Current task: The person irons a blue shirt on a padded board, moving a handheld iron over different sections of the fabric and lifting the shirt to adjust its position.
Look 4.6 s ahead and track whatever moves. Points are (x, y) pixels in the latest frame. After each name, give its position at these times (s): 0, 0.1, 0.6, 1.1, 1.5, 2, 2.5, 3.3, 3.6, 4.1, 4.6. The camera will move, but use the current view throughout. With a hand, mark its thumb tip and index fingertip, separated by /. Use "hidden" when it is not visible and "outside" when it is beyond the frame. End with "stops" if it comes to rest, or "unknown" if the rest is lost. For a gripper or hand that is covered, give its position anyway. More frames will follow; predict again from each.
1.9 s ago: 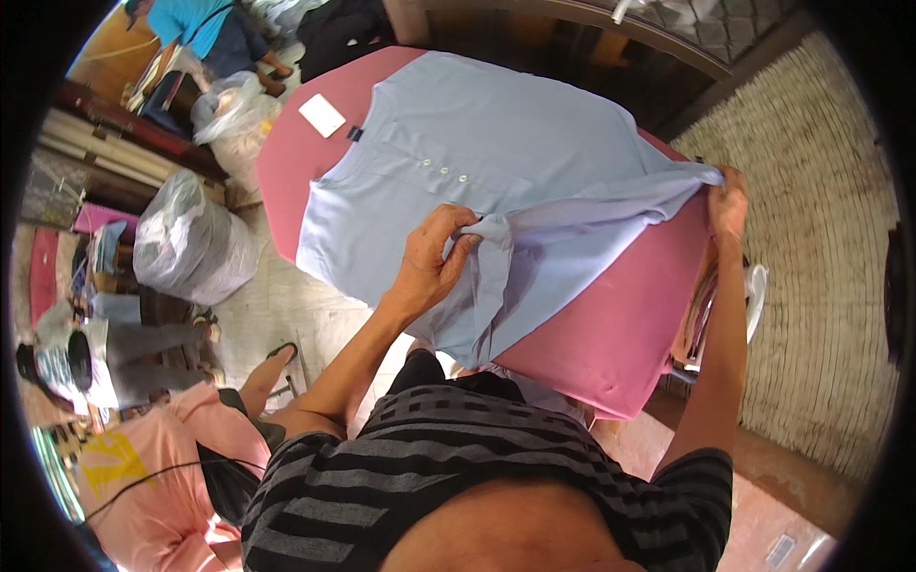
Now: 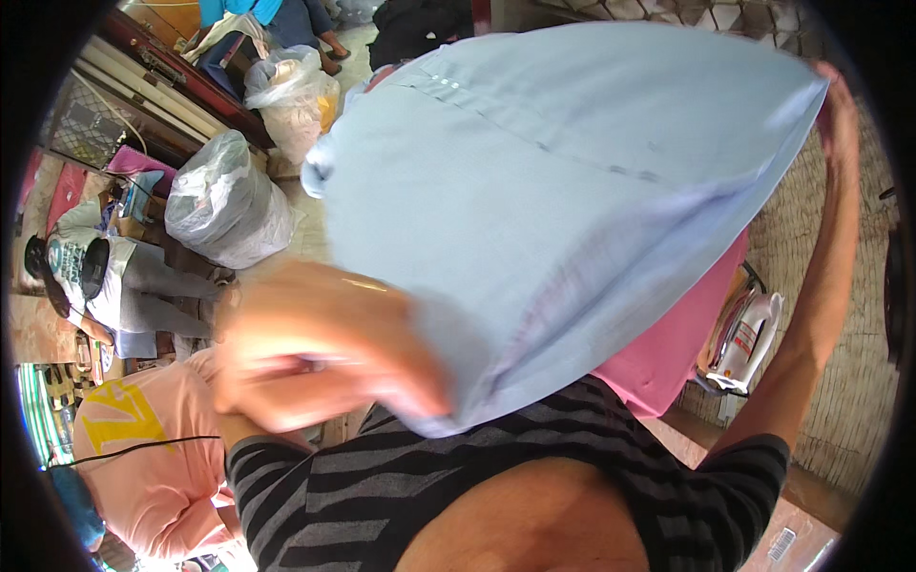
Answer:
light blue buttoned shirt: (537, 193) (541, 196) (543, 227) (532, 216) stops
white clothes iron: (744, 337) (744, 337) (744, 337) (743, 336) (742, 341) (608, 273) (591, 213) (620, 316) (645, 290) (653, 349) (650, 367)
left hand: (382, 376)/(421, 396) (510, 373)/(545, 380) (582, 409)/(598, 405) (620, 323)/(644, 285) (600, 280)/(617, 245) (559, 196)/(580, 188) (547, 183)/(560, 159) (591, 244)/(612, 213) (592, 253)/(615, 221) (589, 250)/(611, 219) (606, 242)/(619, 221)
right hand: (815, 93)/(806, 82) (800, 135)/(795, 126) (754, 241)/(748, 229) (747, 346)/(754, 349) (760, 330)/(753, 343) (629, 279)/(642, 282) (609, 213)/(624, 229) (643, 318)/(642, 330) (672, 293)/(659, 310) (673, 357)/(669, 359) (656, 379)/(660, 375)

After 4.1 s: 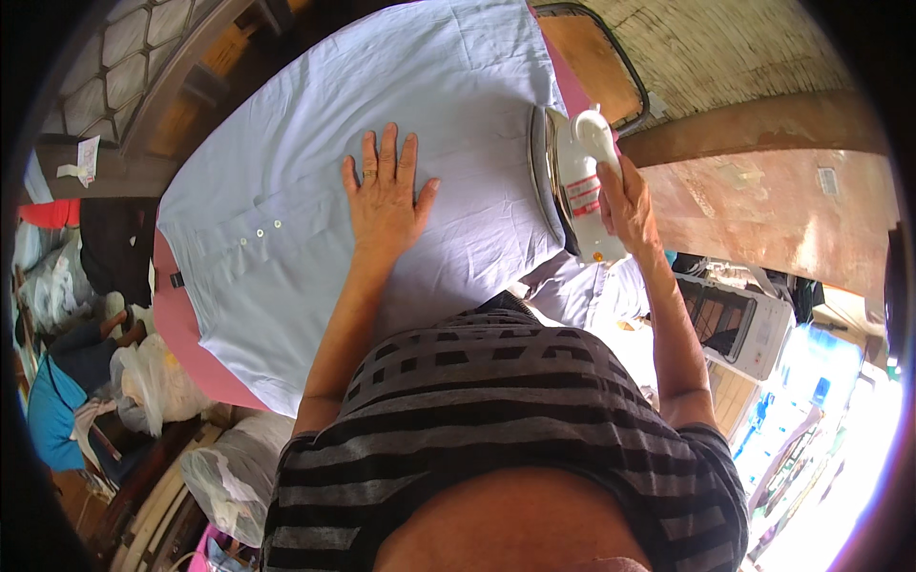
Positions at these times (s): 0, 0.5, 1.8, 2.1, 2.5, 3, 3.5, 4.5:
light blue buttoned shirt: (351, 207) (351, 207) (394, 160) (374, 200) stops
white clothes iron: (581, 183) (593, 188) (582, 122) (581, 120) (545, 67) (546, 61) (459, 68) (248, 165)
left hand: (433, 179)/(412, 137) (434, 157)/(419, 128) (545, 39)/(554, 40) (504, 42)/(506, 19) (474, 63)/(473, 44) (572, 223)/(571, 169) (571, 213)/(568, 169) (173, 197)/(164, 207)
right hand: (601, 164)/(596, 162) (605, 186)/(602, 175) (600, 109)/(593, 123) (595, 107)/(589, 115) (547, 65)/(543, 47) (553, 61)/(551, 52) (456, 46)/(454, 35) (283, 109)/(291, 89)

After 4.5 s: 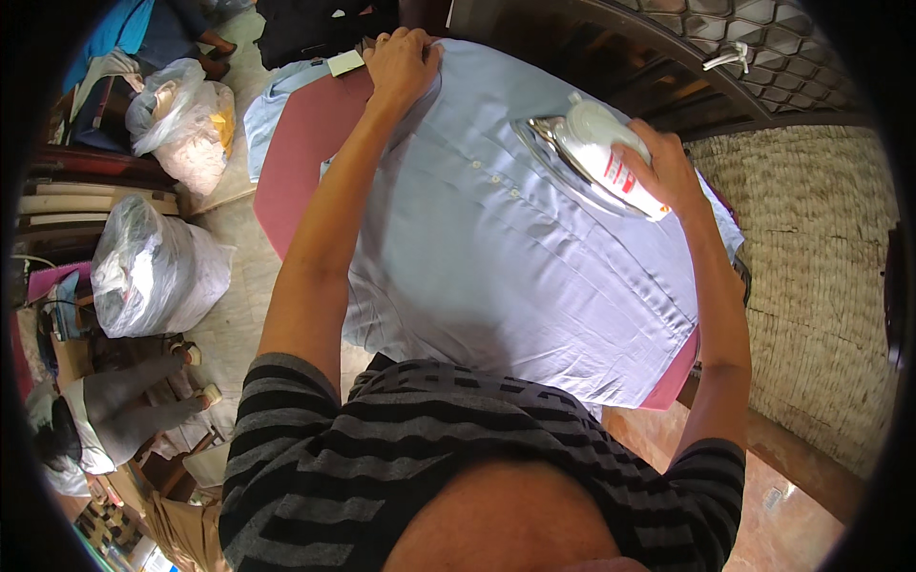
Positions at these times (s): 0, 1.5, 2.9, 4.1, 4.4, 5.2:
light blue buttoned shirt: (522, 236) (513, 241) (515, 216) (502, 235) (504, 227) (498, 235)
white clothes iron: (594, 157) (593, 216) (378, 228) (330, 108) (360, 96) (399, 104)
left hand: (440, 47)/(422, 40) (405, 154)/(386, 145) (331, 158)/(320, 161) (327, 257)/(312, 266) (327, 260)/(312, 269) (325, 252)/(310, 264)
right hand: (614, 145)/(622, 138) (623, 212)/(632, 214) (422, 224)/(432, 204) (424, 107)/(434, 87) (433, 89)/(452, 67) (447, 88)/(475, 106)

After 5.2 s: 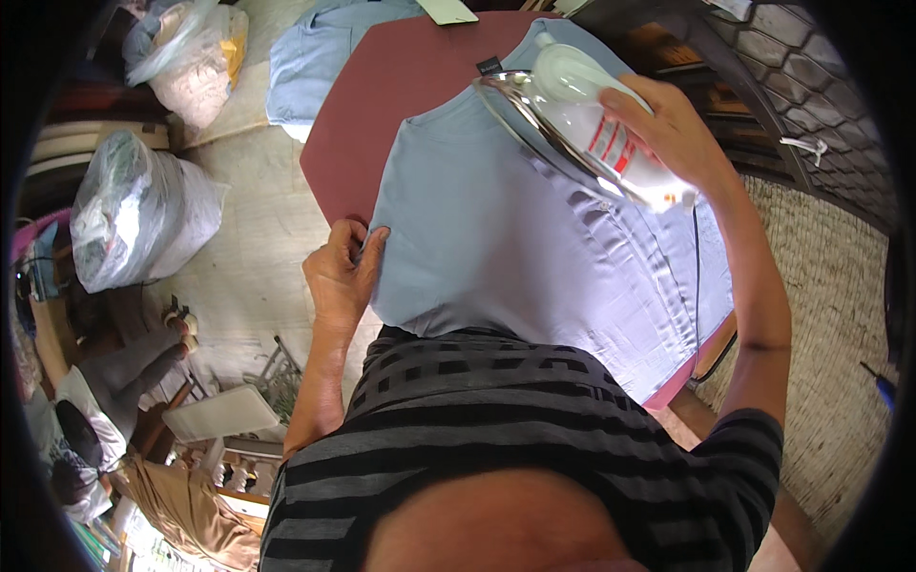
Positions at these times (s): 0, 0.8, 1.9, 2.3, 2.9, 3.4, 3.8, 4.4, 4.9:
light blue buttoned shirt: (551, 229) (550, 251) (543, 198) (565, 211) (548, 227) (562, 229) (487, 221) (557, 261) (581, 460)
white clothes iron: (587, 126) (514, 140) (621, 352) (701, 411) (722, 354) stops
left hand: (383, 229)/(362, 241) (387, 228)/(370, 238) (366, 212)/(356, 223) (391, 283)/(339, 259) (479, 336)/(467, 327) (477, 383)/(484, 349) (223, 416)/(208, 366) (280, 351)/(206, 235) (658, 480)/(697, 454)
right hand: (603, 104)/(608, 124) (558, 100)/(547, 98) (660, 349)/(641, 328) (725, 402)/(720, 397) (744, 338)/(738, 342) (739, 268)/(756, 259) (625, 150)/(666, 138) (761, 385)/(775, 373) (630, 569)/(648, 571)

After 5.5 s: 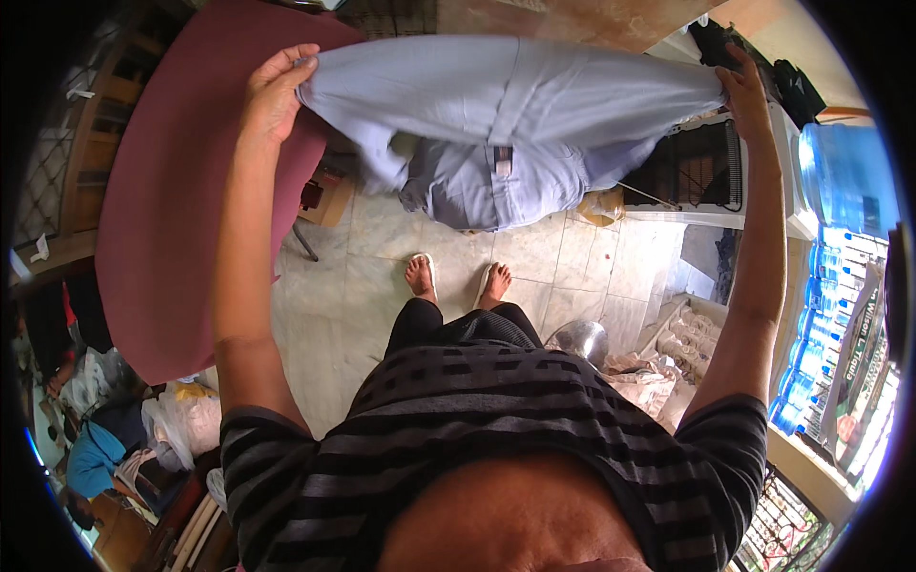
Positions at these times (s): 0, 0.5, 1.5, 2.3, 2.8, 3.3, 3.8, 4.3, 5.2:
light blue buttoned shirt: (508, 93) (500, 160) (490, 178) (490, 178) (490, 178) (490, 178) hidden hidden hidden
light blue shirt with dark tag: (124, 365) (124, 365) (124, 365) (124, 365) (124, 365) (124, 365) (124, 365) (124, 365) (101, 408)
left hand: (307, 60)/(313, 48) (384, 210)/(385, 206) (510, 240)/(506, 215) (524, 249)/(522, 222) (403, 299)/(389, 281) (300, 318)/(291, 316) (216, 364)/(220, 361) (191, 368)/(195, 367) (74, 400)/(65, 399)
right hand: (717, 66)/(722, 45) (629, 174)/(632, 155) (531, 150)/(528, 137) (493, 133)/(492, 129) (436, 195)/(431, 193) (266, 234)/(258, 238) (169, 252)/(162, 256) (175, 247)/(164, 253) (161, 262)/(152, 256)

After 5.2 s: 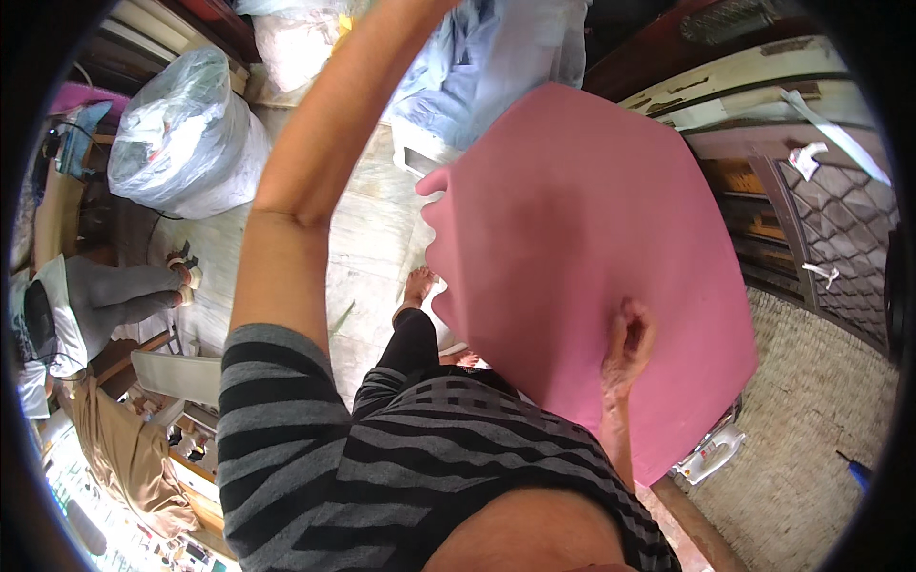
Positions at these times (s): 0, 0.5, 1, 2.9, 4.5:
light blue shirt with dark tag: (508, 50) (701, 319) (626, 369) (681, 363) outside
right hand: (615, 318)/(629, 302) (583, 248)/(688, 185) (823, 385)/(830, 367) (740, 398)/(743, 390) unknown

